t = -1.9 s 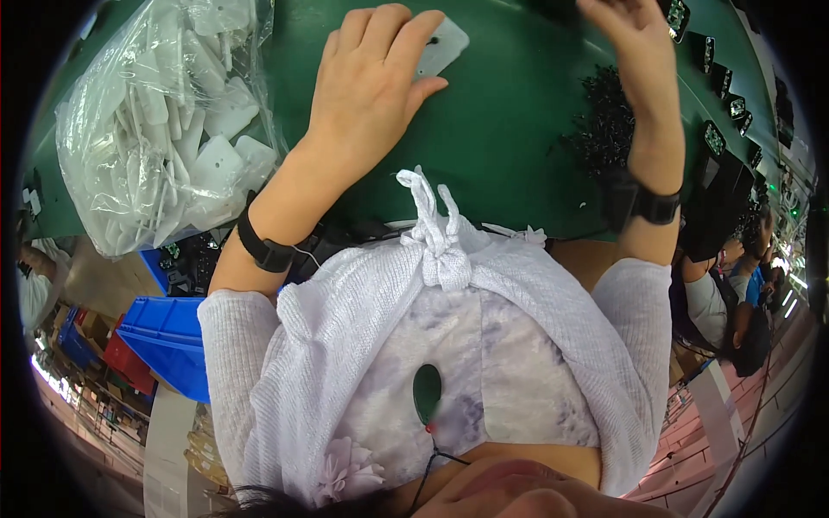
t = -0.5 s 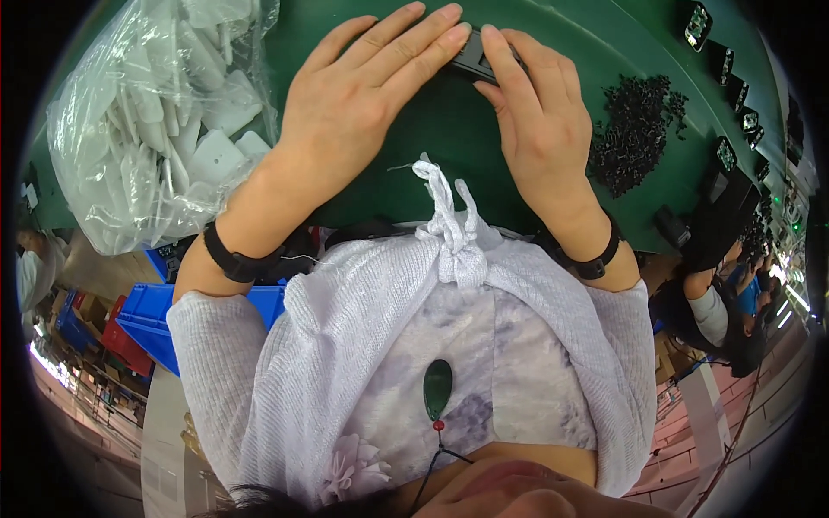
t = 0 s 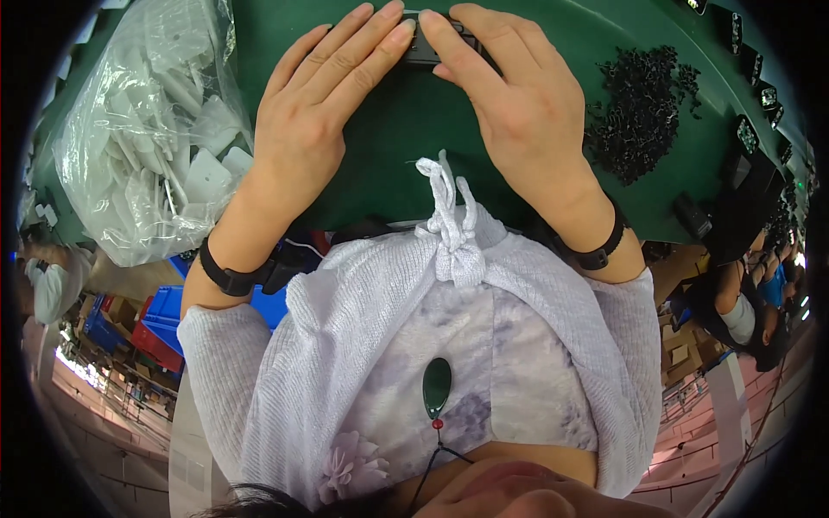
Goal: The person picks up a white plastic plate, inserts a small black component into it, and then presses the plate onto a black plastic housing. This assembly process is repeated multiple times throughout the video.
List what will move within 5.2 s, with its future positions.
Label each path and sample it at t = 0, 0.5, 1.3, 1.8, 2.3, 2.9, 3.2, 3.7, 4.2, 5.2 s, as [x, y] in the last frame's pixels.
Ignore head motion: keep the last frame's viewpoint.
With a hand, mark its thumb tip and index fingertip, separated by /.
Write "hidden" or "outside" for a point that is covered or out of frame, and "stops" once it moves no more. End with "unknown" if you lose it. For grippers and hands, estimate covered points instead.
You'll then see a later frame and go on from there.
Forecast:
white plastic plate: hidden hidden outside [442, 20] [463, 15] [454, 70] [441, 103] [447, 109] [443, 91] [432, 92]
black plastic housing: [430, 40] [427, 40] outside outside outside [440, 41] [427, 74] [428, 78] [433, 59] [518, 45]
left hand: [348, 71]/[409, 26] [346, 73]/[397, 19] [439, 3]/outside [430, 28]/[428, 5] [454, 49]/[438, 8] [445, 81]/[435, 38] [443, 113]/[420, 47] [444, 108]/[427, 61] [435, 92]/[424, 55] [416, 115]/[422, 43]
right hand: [447, 42]/[448, 13] [450, 47]/[438, 5] outside outside [497, 7]/outside [495, 38]/outside [451, 104]/[432, 36] [455, 93]/[435, 52] [458, 98]/[447, 40] [535, 61]/[543, 36]

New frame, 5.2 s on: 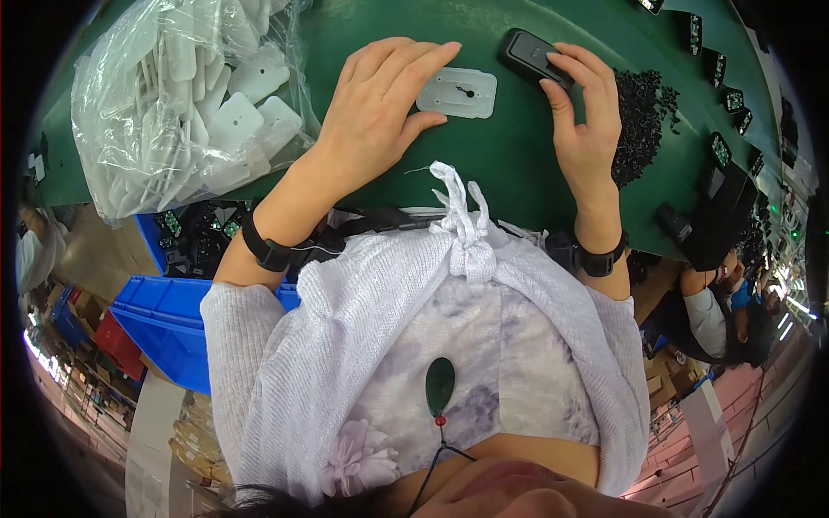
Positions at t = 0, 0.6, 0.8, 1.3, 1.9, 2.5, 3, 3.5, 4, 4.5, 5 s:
white plastic plate: [456, 93] [439, 72] [424, 54] [425, 45] [443, 37] [462, 30] outside hidden hidden hidden hidden
black plastic housing: hidden hidden hidden [478, 7] [435, 41] [440, 4] hidden hidden hidden hidden hidden
white plastic plate: hidden hidden hidden hidden hidden hidden hidden hidden [180, 87] [434, 64] [500, 57]
left hand: [434, 116]/[458, 46] [412, 89]/[435, 38] [400, 73]/[414, 22] [404, 50]/outside [400, 38]/outside [440, 54]/[434, 43] [334, 74]/[327, 46] [290, 67]/[250, 53] [155, 108]/[151, 100] [389, 59]/[412, 24] [473, 53]/[503, 38]
right hand: [545, 78]/[555, 56] outside outside [511, 29]/outside [451, 45]/[447, 26] [478, 32]/outside outside outside outside [593, 116]/[596, 100] [601, 111]/[602, 101]

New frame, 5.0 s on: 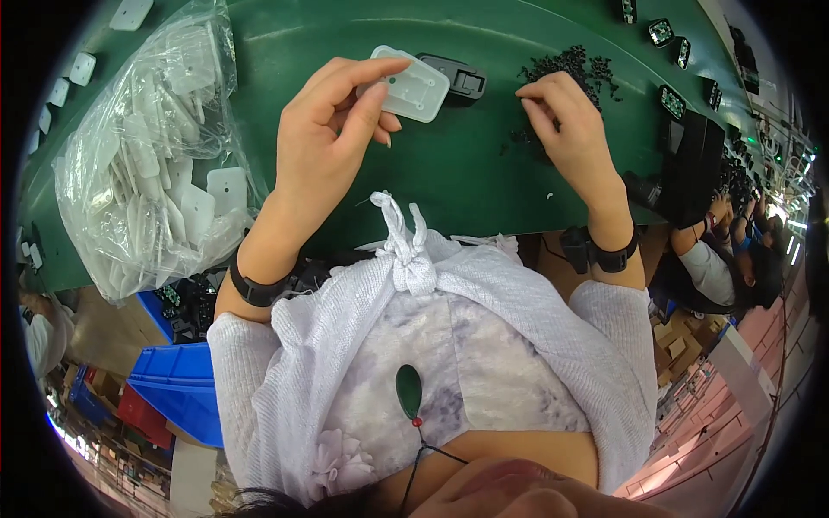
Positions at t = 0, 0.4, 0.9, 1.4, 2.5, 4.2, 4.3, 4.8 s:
white plastic plate: [408, 84] [419, 82] [406, 69] [408, 76] [324, 96] [373, 35] [390, 38] outside
black plastic housing: hidden hidden hidden hidden hidden [360, 18] [363, 12] outside
small black component: hidden [414, 85] [410, 76] hidden [321, 88] hidden hidden hidden
left hand: [382, 88]/[407, 65] [400, 93]/[417, 63] [387, 83]/[393, 57] [391, 94]/[388, 93] [307, 68]/[308, 46] [349, 59]/[338, 27] [371, 56]/[367, 46] [307, 130]/[281, 112]
right hand: [533, 101]/[531, 91] [436, 91]/[435, 77] [426, 86]/[428, 77] [402, 95]/[420, 95] outside [380, 24]/outside [393, 19]/outside outside

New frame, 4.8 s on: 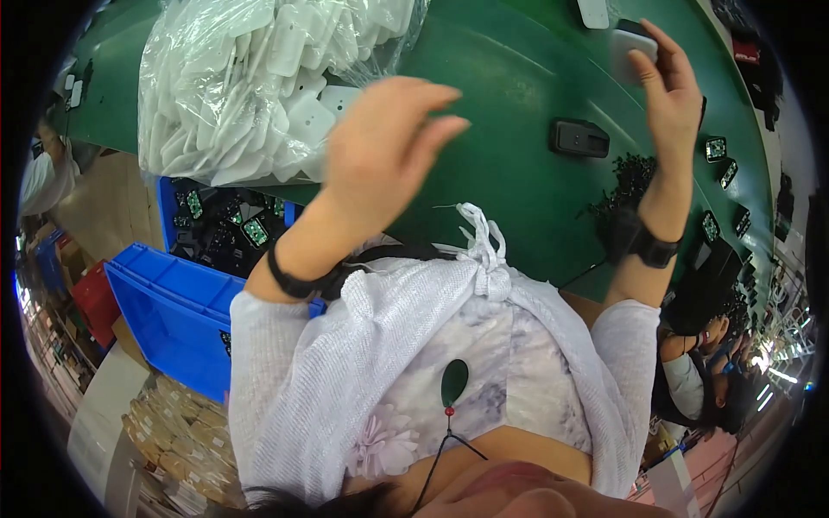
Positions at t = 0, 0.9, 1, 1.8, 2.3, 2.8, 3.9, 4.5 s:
white plastic plate: hidden [294, 101] [287, 103] [529, 135] [541, 139] [543, 126] [531, 130] [494, 68]
small black component: hidden hidden hidden hidden [548, 140] [538, 128] hidden [490, 59]
left hand: [454, 122]/[447, 96] [283, 120]/[283, 97] [271, 110]/[270, 90] [518, 124]/[537, 120] [535, 142]/[549, 131] [525, 138]/[532, 124] [520, 135]/[521, 133] [478, 25]/[482, 21]
right hand: [637, 52]/[643, 25] [654, 115]/[654, 102] [630, 145]/[635, 132] [620, 159]/[626, 150] [560, 144]/[563, 133] [539, 142]/[555, 145] [529, 146]/[548, 131] [681, 64]/[708, 66]

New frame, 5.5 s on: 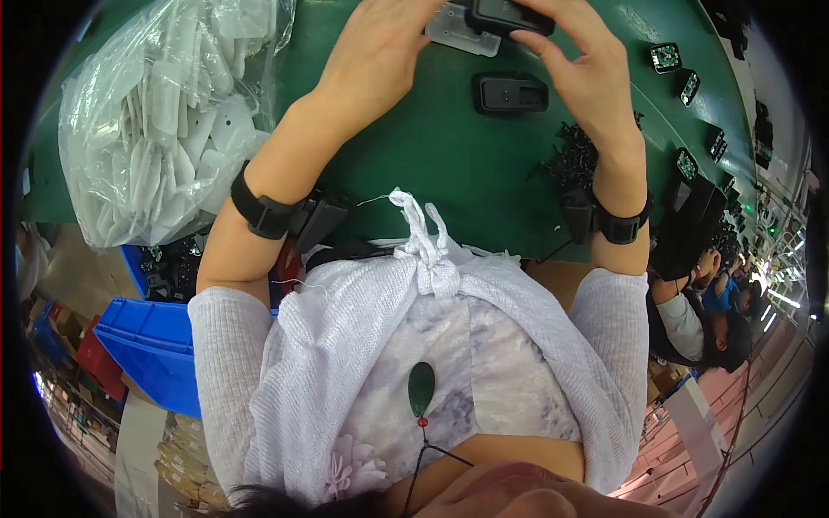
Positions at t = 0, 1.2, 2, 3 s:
white plastic plate: [462, 30] hidden [518, 26] outside
black plastic housing: [510, 14] [480, 29] outside outside
left hand: [434, 39]/outside [452, 42]/outside [470, 67]/[456, 44] [184, 111]/[183, 94]
right hand: [514, 29]/outside [499, 38]/[484, 2] [520, 18]/outside outside

